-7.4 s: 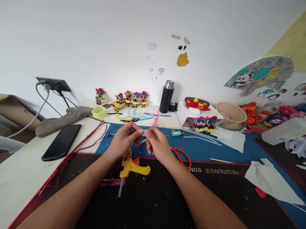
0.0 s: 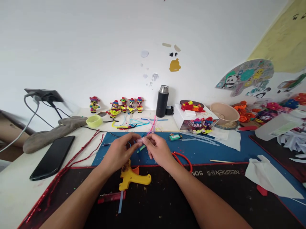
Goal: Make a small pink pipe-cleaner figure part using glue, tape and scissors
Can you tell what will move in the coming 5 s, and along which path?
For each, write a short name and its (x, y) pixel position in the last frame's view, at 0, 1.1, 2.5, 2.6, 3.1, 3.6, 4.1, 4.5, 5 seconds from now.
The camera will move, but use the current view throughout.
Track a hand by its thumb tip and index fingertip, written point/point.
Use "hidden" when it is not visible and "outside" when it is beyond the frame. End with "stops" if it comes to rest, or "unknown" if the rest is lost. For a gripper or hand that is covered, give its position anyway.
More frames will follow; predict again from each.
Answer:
left hand: (142, 142)/(142, 141) (144, 143)/(140, 143) (142, 141)/(139, 145) (142, 142)/(139, 146) (144, 141)/(143, 138) (144, 143)/(140, 145) (145, 142)/(140, 149) (144, 142)/(141, 148) (145, 142)/(139, 143)
right hand: (141, 137)/(143, 143) (140, 138)/(143, 147) (141, 137)/(142, 147) (141, 138)/(142, 147) (143, 135)/(144, 149) (142, 136)/(139, 148) (143, 135)/(143, 150) stops

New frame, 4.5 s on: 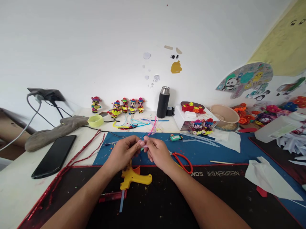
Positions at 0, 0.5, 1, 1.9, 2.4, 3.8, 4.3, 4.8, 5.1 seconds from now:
left hand: (146, 142)/(142, 148) (147, 141)/(141, 143) (147, 143)/(143, 145) (148, 141)/(144, 142) (145, 139)/(140, 142) (145, 139)/(139, 145) (144, 138)/(142, 136) (145, 138)/(140, 144) (147, 141)/(139, 145)

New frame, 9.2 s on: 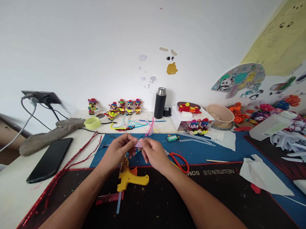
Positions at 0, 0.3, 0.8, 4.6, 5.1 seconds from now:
small pink pipe-cleaner piece: (139, 144) (139, 143) (138, 143) (133, 148) (139, 143)
right hand: (140, 137)/(142, 151) (141, 136)/(141, 151) (140, 137)/(142, 153) (132, 146)/(136, 155) (137, 140)/(138, 150)

